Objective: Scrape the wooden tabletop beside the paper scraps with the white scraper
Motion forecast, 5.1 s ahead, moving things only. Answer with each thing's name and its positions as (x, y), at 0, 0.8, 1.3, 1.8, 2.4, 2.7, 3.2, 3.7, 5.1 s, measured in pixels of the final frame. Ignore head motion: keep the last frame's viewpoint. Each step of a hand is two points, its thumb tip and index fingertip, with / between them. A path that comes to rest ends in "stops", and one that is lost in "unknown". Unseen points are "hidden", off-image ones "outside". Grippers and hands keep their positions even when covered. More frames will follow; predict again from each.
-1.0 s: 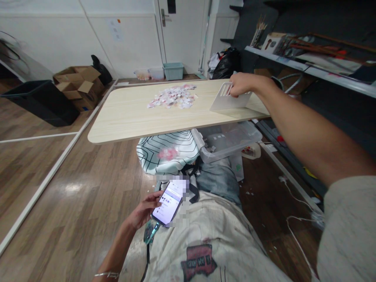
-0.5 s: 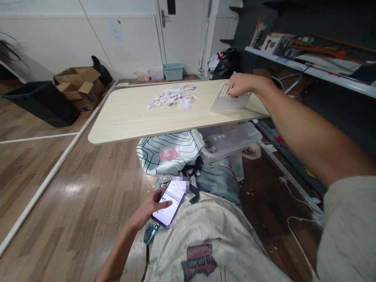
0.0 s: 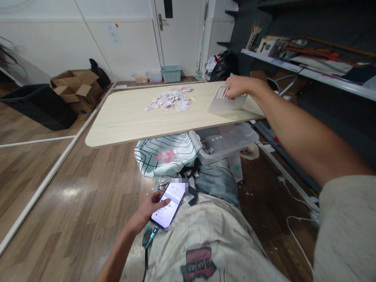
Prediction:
white slotted scraper: (226, 101) (218, 106) (187, 107) (182, 111) (185, 112) (185, 110) stops
left hand: (171, 199)/(170, 198) (160, 198)/(166, 194) (157, 198)/(166, 194) unknown
right hand: (232, 96)/(231, 95) (221, 102)/(219, 100) (191, 101)/(188, 97) (187, 107)/(185, 106) (190, 109)/(187, 106) (185, 107)/(184, 103) (184, 106)/(183, 100) stops

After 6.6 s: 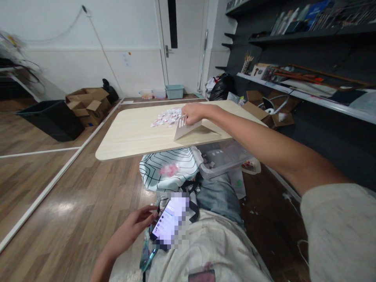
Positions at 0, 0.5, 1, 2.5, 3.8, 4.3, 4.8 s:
white slotted scraper: (186, 128) (187, 128) (188, 124) (217, 122) hidden (210, 124) (216, 116)
left hand: (157, 214)/(160, 209) (119, 136)/(117, 139) (132, 137)/(131, 134) stops
right hand: (189, 125)/(186, 120) (191, 126)/(188, 121) (189, 124)/(188, 116) (219, 121)/(218, 119) unknown

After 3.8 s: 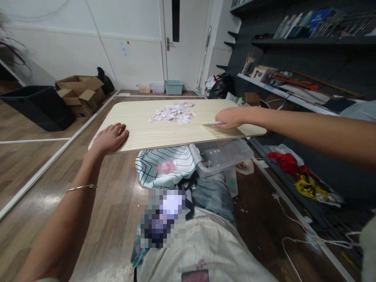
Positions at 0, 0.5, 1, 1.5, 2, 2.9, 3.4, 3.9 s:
white slotted scraper: hidden (210, 123) (216, 115) (219, 124) (210, 134) (200, 136) stops

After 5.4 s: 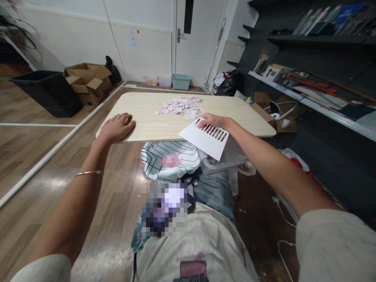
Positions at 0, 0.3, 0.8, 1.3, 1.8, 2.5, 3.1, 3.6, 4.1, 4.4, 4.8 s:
white slotted scraper: (205, 138) (204, 138) (216, 132) (242, 123) (233, 120) (234, 120) (235, 119) (235, 117) (234, 118) (232, 117) (226, 115)
right hand: (194, 128)/(196, 127) (193, 128)/(196, 126) (203, 121)/(207, 121) (229, 116)/(229, 112) (233, 127)/(234, 124) (238, 122)/(236, 122) (231, 121)/(234, 118) (229, 121)/(232, 116) (227, 121)/(231, 116) (227, 121)/(230, 116) (222, 119)/(223, 114)

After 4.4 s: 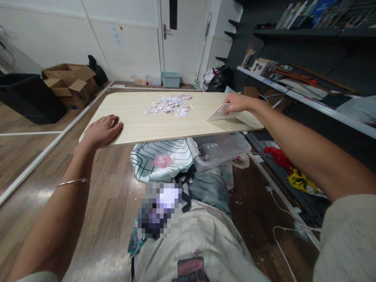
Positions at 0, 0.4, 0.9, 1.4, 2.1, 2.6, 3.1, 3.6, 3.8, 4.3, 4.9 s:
white slotted scraper: (223, 113) (216, 111) (204, 109) (201, 105) (213, 113) (218, 113) (218, 115) (213, 112) (213, 115) (219, 120) (223, 119)
left hand: (122, 122)/(119, 120) (122, 122)/(120, 120) (123, 123)/(123, 121) (123, 123)/(123, 121) (123, 122)/(122, 120) (128, 179)/(137, 160) (158, 213)/(168, 200) (131, 126)/(134, 117) (137, 124)/(134, 120) (133, 140)/(134, 132) (149, 215)/(149, 210)
right hand: (218, 116)/(220, 111) (213, 115)/(214, 110) (209, 112)/(208, 111) (200, 112)/(201, 109) (213, 115)/(216, 112) (219, 117)/(221, 114) (219, 118)/(222, 115) (214, 115)/(216, 113) (213, 118)/(215, 115) (224, 122)/(226, 119) (227, 119)/(226, 119)

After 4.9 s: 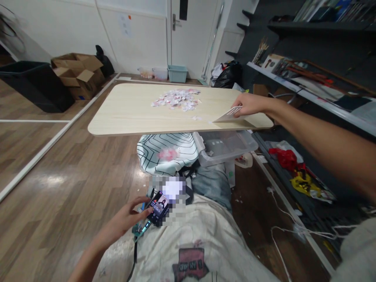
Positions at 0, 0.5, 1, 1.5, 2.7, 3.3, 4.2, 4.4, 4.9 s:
white slotted scraper: (230, 115) (232, 118) (232, 119) (235, 117) (232, 111) (219, 113) (222, 118) (225, 118) (238, 113)
left hand: (152, 206)/(152, 201) (164, 194)/(156, 201) (161, 186)/(159, 200) (156, 195)/(157, 206) unknown
right hand: (235, 116)/(233, 116) (238, 118)/(238, 119) (240, 119)/(239, 120) (242, 118)/(240, 118) (231, 116)/(234, 112) (225, 114)/(226, 113) (226, 120)/(226, 119) (231, 117)/(230, 117) (236, 114)/(237, 112)

